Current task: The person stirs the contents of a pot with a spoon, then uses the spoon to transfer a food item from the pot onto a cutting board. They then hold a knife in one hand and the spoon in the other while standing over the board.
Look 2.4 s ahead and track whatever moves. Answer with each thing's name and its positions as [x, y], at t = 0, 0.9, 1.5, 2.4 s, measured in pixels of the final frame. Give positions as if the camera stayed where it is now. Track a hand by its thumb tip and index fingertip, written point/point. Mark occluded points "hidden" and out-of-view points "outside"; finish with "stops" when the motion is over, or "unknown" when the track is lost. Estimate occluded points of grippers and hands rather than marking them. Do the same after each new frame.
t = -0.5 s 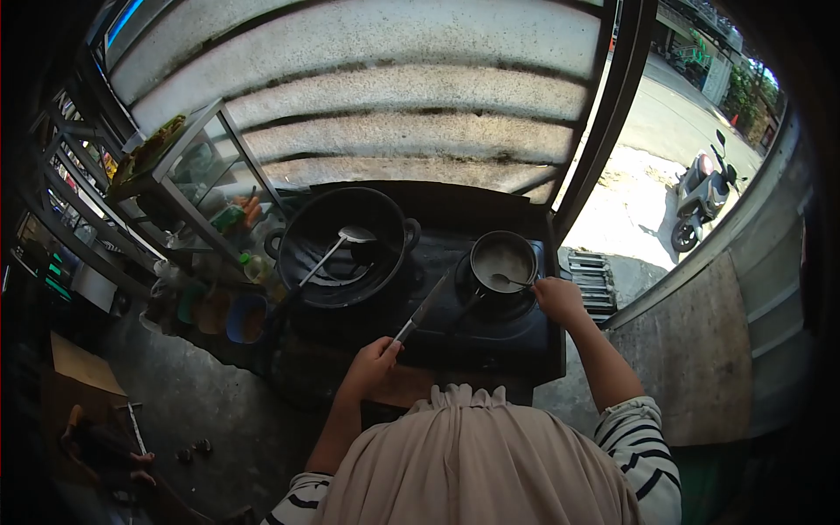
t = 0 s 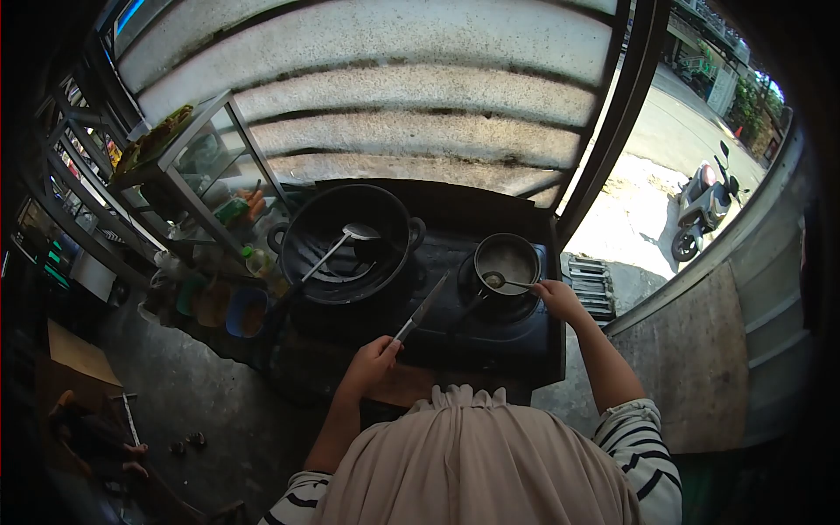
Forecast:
kitchen knife: [420, 312] [415, 317] [359, 356] [340, 384]
metal spoon: [514, 283] [511, 296] [412, 387] [404, 389]
round meatball: [493, 280] [485, 285] [391, 376] [378, 377]
left hand: [397, 342]/[400, 350] [389, 345]/[393, 353] [337, 378]/[338, 381] [317, 395]/[315, 394]
right hand: [537, 286]/[539, 291] [540, 303]/[544, 317] [432, 397]/[433, 409] [413, 414]/[421, 423]

